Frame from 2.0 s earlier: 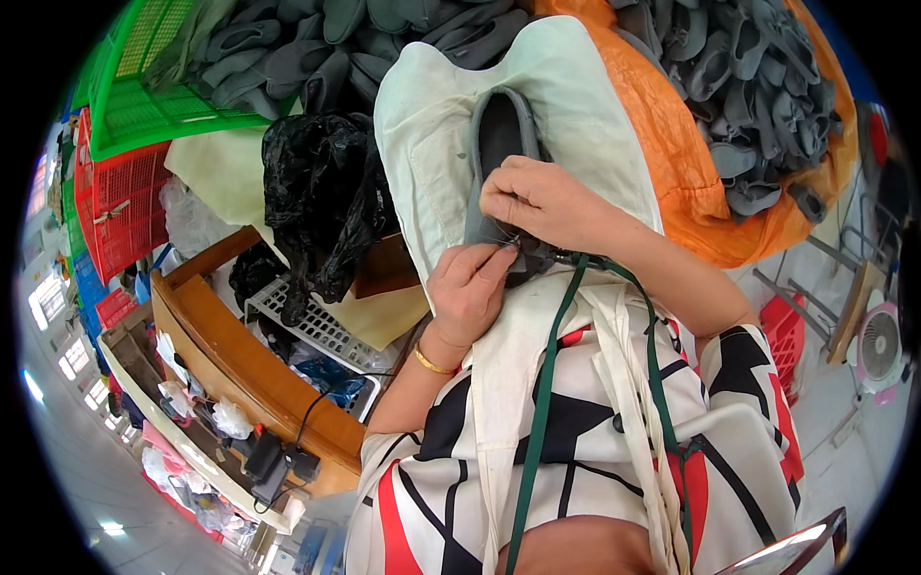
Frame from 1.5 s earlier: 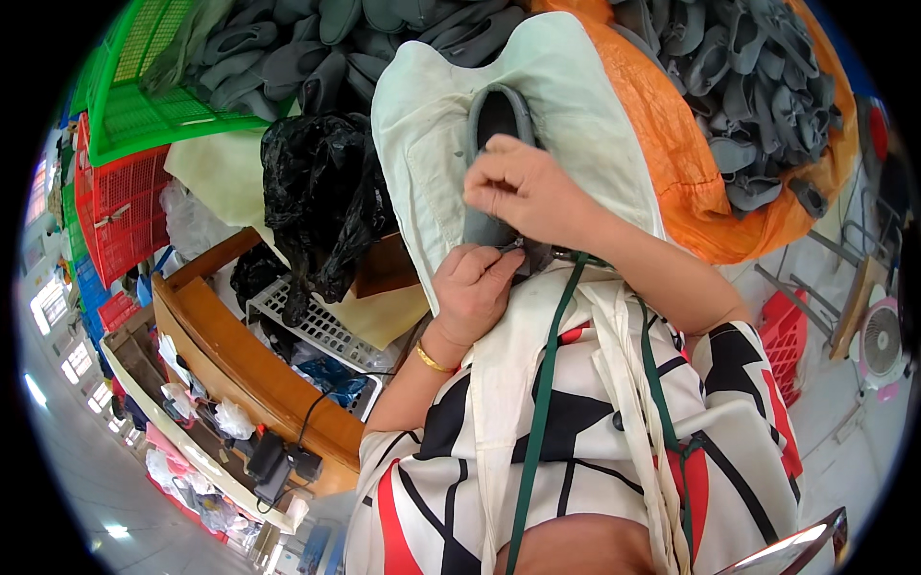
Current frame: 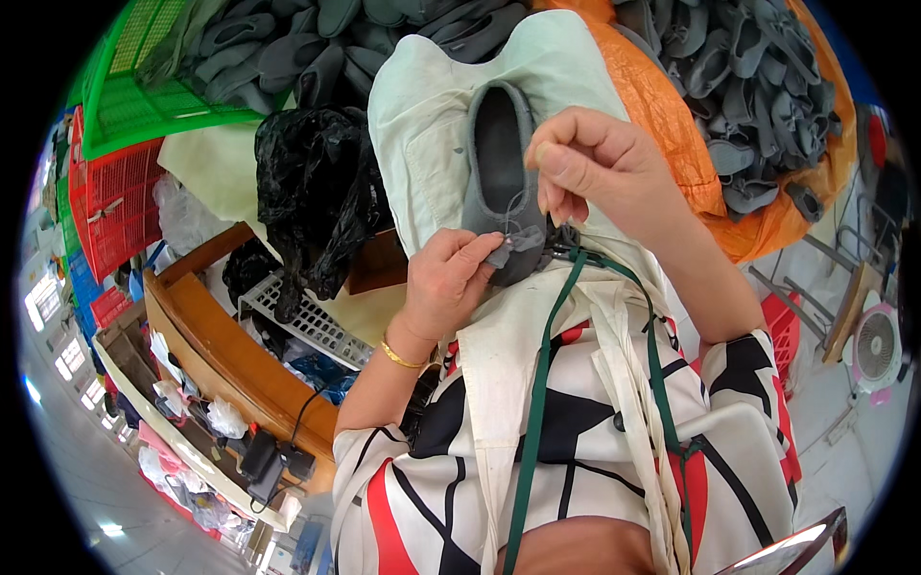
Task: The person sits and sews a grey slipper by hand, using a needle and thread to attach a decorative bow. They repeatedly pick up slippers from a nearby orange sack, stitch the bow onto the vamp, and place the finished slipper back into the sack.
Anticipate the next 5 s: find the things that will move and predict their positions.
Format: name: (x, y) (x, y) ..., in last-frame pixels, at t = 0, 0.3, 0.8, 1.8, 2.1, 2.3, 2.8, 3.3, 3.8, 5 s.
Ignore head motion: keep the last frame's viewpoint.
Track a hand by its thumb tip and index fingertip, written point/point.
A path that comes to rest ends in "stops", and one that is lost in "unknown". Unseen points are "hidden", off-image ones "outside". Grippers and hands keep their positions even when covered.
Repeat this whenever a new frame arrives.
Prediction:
grey slipper with bow: (504, 184) (504, 183) (505, 182) (452, 190) (461, 170) (473, 170) (461, 170) (467, 174) (462, 169) (481, 176)
sewing needle with thread: (532, 161) (548, 59) (593, 58) (644, 62) (527, 83) (447, 90) (458, 118) (458, 125) (500, 79) (449, 294)
left hand: (488, 264)/(498, 239) (487, 252)/(496, 236) (490, 246)/(491, 235) (372, 144)/(373, 119) (421, 146)/(396, 139) (444, 142)/(417, 131) (442, 161)/(428, 146) (450, 166)/(440, 164) (418, 131)/(427, 148) (458, 145)/(423, 141)
right hand: (542, 149)/(529, 164) (568, 56)/(543, 89) outside (653, 73)/(643, 61) (539, 94)/(529, 82) (460, 118)/(454, 93) (463, 149)/(449, 130) (460, 156)/(471, 144) (501, 71)/(506, 84) (459, 296)/(459, 289)

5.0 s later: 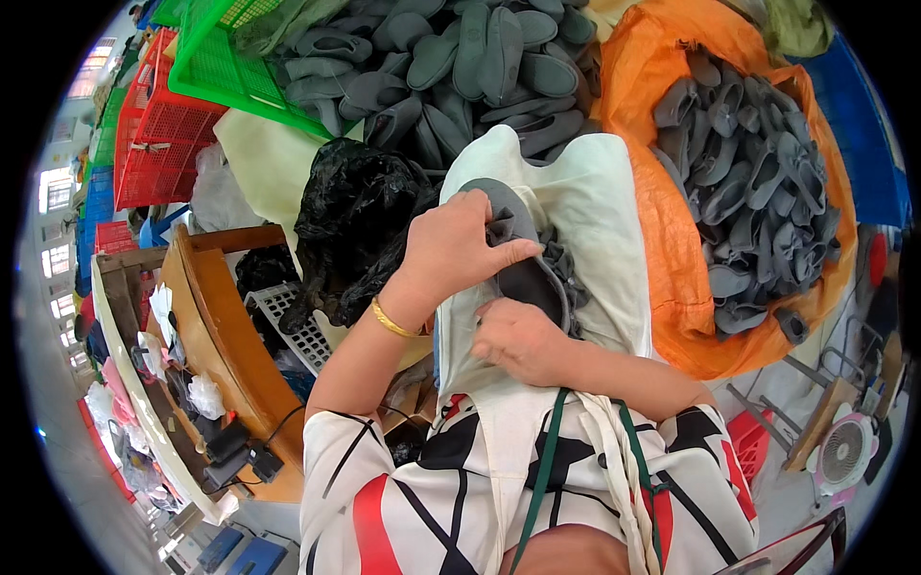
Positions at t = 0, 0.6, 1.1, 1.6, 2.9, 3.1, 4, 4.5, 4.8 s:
grey slipper with bow: (522, 263) (505, 255) (504, 265) (504, 266) (505, 268) (507, 270) (514, 262) stops
sewing needle with thread: (473, 351) (520, 277) (493, 236) (491, 235) (491, 227) (484, 217) (509, 197) (523, 187) (520, 175)
left hand: (512, 233)/(485, 220) (480, 225)/(472, 231) (478, 225)/(468, 231) (475, 225)/(467, 233) (473, 219)/(478, 224) (474, 217)/(479, 223) (482, 216)/(479, 225) (486, 221)/(492, 206) (497, 242)/(486, 215)
right hand: (481, 355)/(483, 349) (539, 287)/(533, 278) (511, 252)/(508, 245) (511, 246)/(507, 240) (504, 234)/(506, 229) (493, 223)/(496, 217) (657, 178)/(653, 183) (539, 209)/(531, 195) (525, 191)/(526, 186)

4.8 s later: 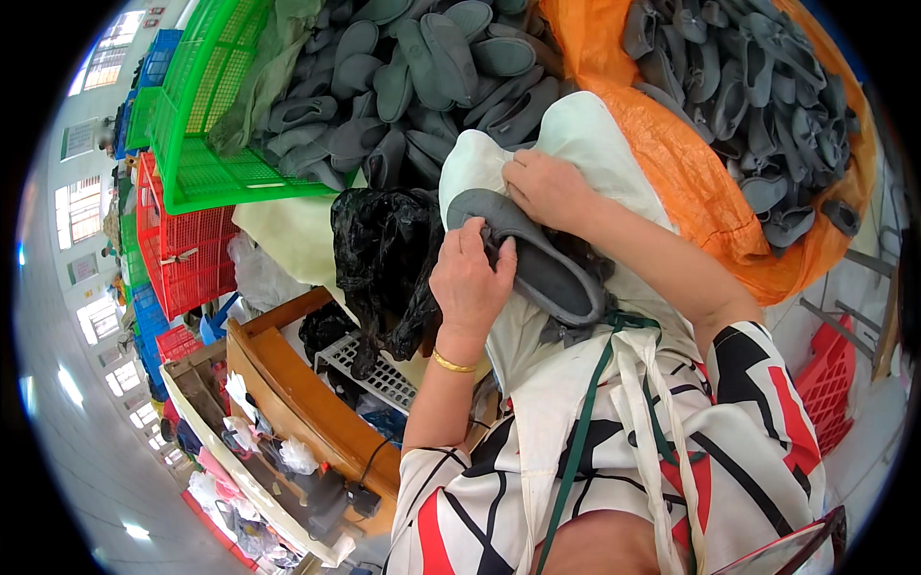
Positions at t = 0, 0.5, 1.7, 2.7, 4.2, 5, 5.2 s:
grey slipper with bow: (530, 259) (533, 272) (558, 323) (551, 326) (563, 323) stops
sewing needle with thread: (505, 170) (488, 185) (608, 360) (562, 268) hidden (566, 266) (616, 215)
left hand: (504, 243)/(483, 222) (494, 240)/(478, 213) (575, 282)/(570, 289) (555, 271)/(555, 278) (592, 284)/(570, 289) (566, 268)/(566, 272) (566, 270)/(566, 277)
right hand: (515, 183)/(515, 178) (492, 168)/(501, 191) (621, 364)/(624, 361) (572, 268)/(572, 267) (703, 477)/(689, 477) (577, 270)/(582, 268) (621, 213)/(618, 221)

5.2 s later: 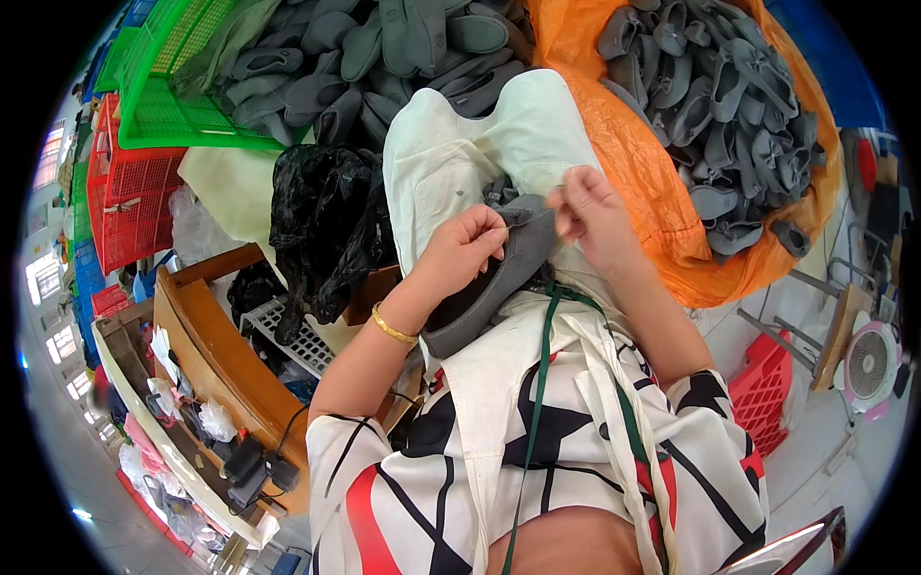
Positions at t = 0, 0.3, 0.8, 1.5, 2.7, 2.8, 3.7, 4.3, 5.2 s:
grey slipper with bow: (492, 280) (499, 280) (507, 258) (490, 269) (491, 283) (490, 283) (506, 274) (484, 240) (489, 261)
sewing needle with thread: (563, 183) (625, 183) (596, 194) (547, 214) hidden hidden hidden hidden hidden
small black thread snips: hidden hidden hidden (547, 284) (531, 235) (530, 234) (549, 292) (549, 292) hidden
left hand: (504, 232)/(504, 240) (508, 236)/(503, 241) (517, 209)/(513, 209) (510, 212)/(504, 209) (512, 220)/(511, 226) (513, 219)/(513, 225) (518, 262)/(503, 259) (491, 282)/(500, 268) (502, 291)/(501, 279)
right hand: (568, 181)/(563, 189) (631, 180)/(626, 182) (652, 159)/(652, 174) (559, 228)/(564, 221) (531, 245)/(551, 235) (530, 243)/(551, 233) (576, 250)/(580, 246) (685, 200)/(669, 192) (547, 270)/(565, 269)

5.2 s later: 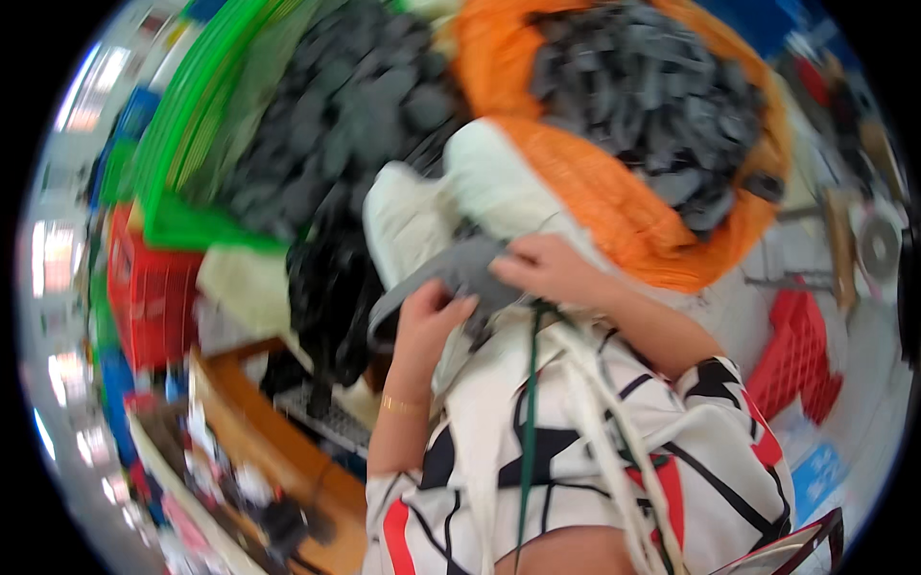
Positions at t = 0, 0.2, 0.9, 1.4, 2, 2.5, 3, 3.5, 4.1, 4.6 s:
grey slipper with bow: (453, 280) (468, 270) (719, 72) (719, 72) (719, 72) (719, 72) (719, 72) (719, 72) (719, 72) hidden
orange sack of slippers: (633, 122) (633, 122) (633, 122) (633, 122) (633, 122) (633, 122) (646, 112) (647, 108) (675, 115) (641, 143)
left hand: (471, 302)/(469, 294) (478, 295)/(473, 281) (441, 478)/(509, 358) (449, 525)/(545, 392) (445, 268)/(446, 261) (448, 265)/(444, 263) (440, 268)/(430, 260) (441, 267)/(440, 264) (448, 267)/(445, 263) (444, 258)/(442, 255)
right hand: (498, 271)/(521, 272) (511, 263)/(518, 277) (592, 149)/(581, 156) (584, 183)/(576, 189) (614, 211)/(612, 224) (732, 267)/(730, 274) (733, 255)/(732, 274) (734, 215)/(731, 223) (780, 276)/(772, 277) (720, 203)/(719, 204)

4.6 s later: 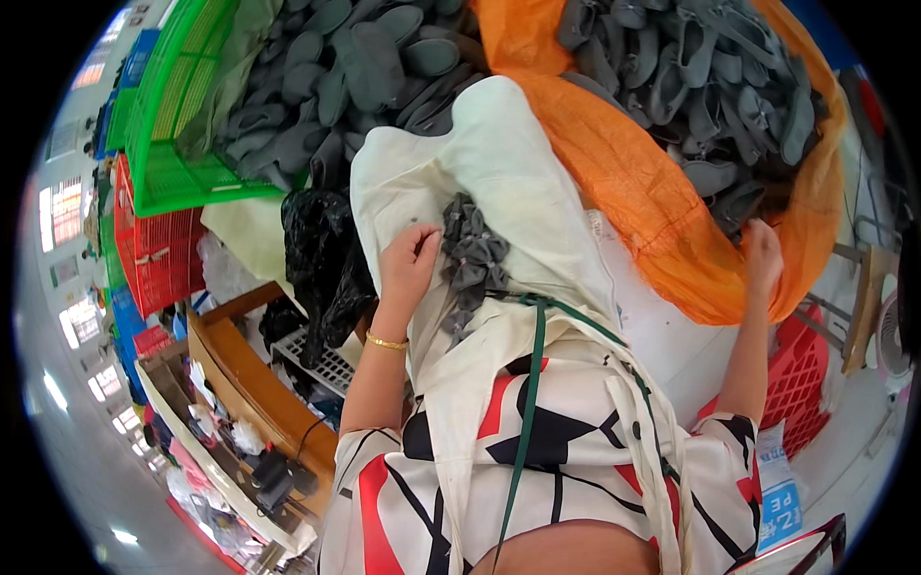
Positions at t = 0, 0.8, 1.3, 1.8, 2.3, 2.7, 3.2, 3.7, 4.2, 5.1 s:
sewing needle with thread: hidden (493, 246) (446, 268) (462, 243) (457, 229) (465, 222) (460, 272) (461, 278) (460, 283) (465, 289)
orange sack of slippers: (684, 129) (650, 117) stops
grey fabric bow: hidden (457, 330) (434, 305) (456, 271) (461, 266) (452, 273) (456, 283) (457, 288) (456, 294) (463, 298)
left hand: (435, 238)/(434, 234) (449, 329)/(450, 330) (421, 280)/(435, 278) (454, 279)/(457, 266) (452, 266)/(466, 255) (443, 276)/(438, 261) (444, 287)/(438, 270) (447, 290)/(439, 273) (450, 297)/(442, 280) (460, 304)/(453, 291)
right hand: (757, 225)/(755, 222) (497, 267)/(501, 262) (448, 286)/(456, 279) (462, 258)/(470, 255) (462, 251)/(474, 259) (476, 237)/(470, 233) (476, 273)/(472, 270) (476, 275)/(469, 276) (475, 287)/(471, 290) (472, 288)/(476, 288)

